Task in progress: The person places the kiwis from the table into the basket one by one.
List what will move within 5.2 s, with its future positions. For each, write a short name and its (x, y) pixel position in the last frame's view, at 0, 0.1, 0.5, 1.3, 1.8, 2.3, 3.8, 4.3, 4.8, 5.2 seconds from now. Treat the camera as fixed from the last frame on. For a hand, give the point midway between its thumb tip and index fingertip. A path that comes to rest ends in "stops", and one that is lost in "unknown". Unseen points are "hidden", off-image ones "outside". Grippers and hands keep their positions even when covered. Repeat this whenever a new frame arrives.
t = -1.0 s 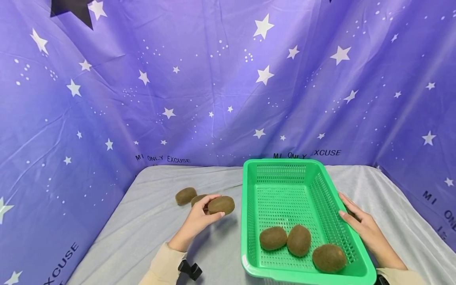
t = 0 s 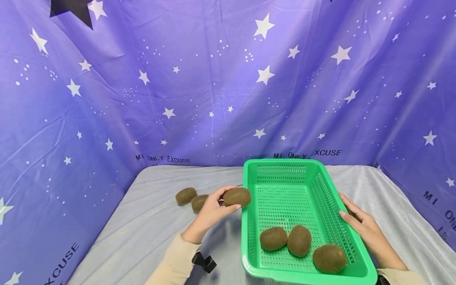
brown kiwi: (237, 197) (239, 196) (247, 195) (255, 198) (276, 198) stops
left hand: (241, 197) (243, 197) (250, 196) (259, 195) (258, 196) (251, 196) (215, 198) (211, 196) (206, 195) (205, 195)

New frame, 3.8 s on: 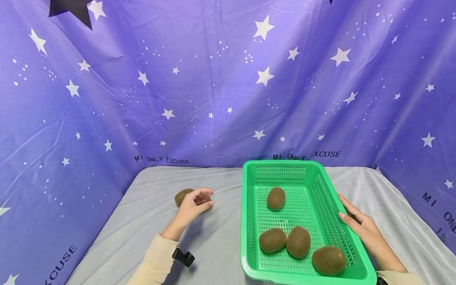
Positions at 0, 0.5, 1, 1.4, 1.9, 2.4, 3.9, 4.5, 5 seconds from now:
brown kiwi: (202, 203) (202, 203) (202, 203) (202, 203) (202, 203) (203, 204) (204, 201) (209, 199) (216, 198)
left hand: (215, 199) (210, 197) (205, 196) (204, 196) (203, 197) (207, 200) (209, 200) (215, 198) (222, 197)

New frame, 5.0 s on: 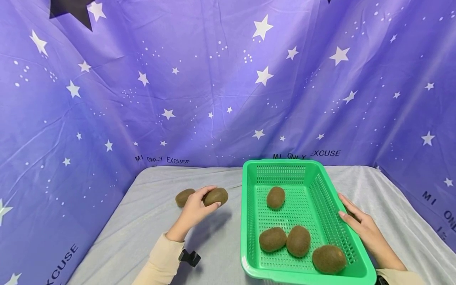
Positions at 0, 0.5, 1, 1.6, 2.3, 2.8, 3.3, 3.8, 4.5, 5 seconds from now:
brown kiwi: (216, 197) (224, 197) (235, 197) (248, 201) (263, 203) (265, 209) (264, 214) stops
left hand: (222, 196) (230, 196) (241, 196) (255, 199) (270, 202) (273, 205) (269, 204) (247, 204) (222, 202) (209, 200)

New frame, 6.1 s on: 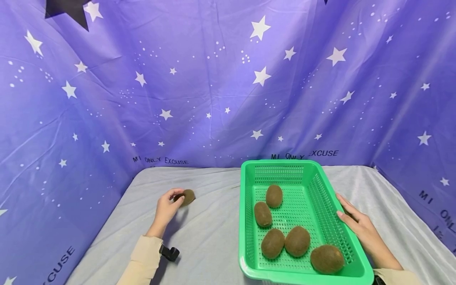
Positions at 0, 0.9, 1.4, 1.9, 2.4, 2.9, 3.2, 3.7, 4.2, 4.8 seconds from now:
brown kiwi: (185, 198) (185, 198) (185, 198) (185, 198) (186, 196) (192, 195) (198, 194) (205, 194) (212, 195) (226, 200)
left hand: (186, 194) (186, 196) (187, 197) (187, 197) (189, 196) (196, 195) (201, 194) (208, 194) (215, 195) (229, 200)

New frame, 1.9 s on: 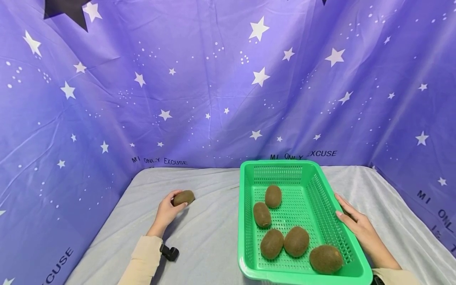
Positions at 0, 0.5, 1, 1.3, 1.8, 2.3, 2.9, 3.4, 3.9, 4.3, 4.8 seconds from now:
brown kiwi: (184, 198) (185, 197) (192, 195) (197, 194) (204, 194) (211, 195) (225, 200) (235, 204) (246, 206) (253, 208) (257, 211)
left hand: (186, 198) (188, 197) (195, 195) (201, 194) (207, 194) (214, 195) (229, 200) (239, 204) (250, 205) (258, 207) (263, 210)

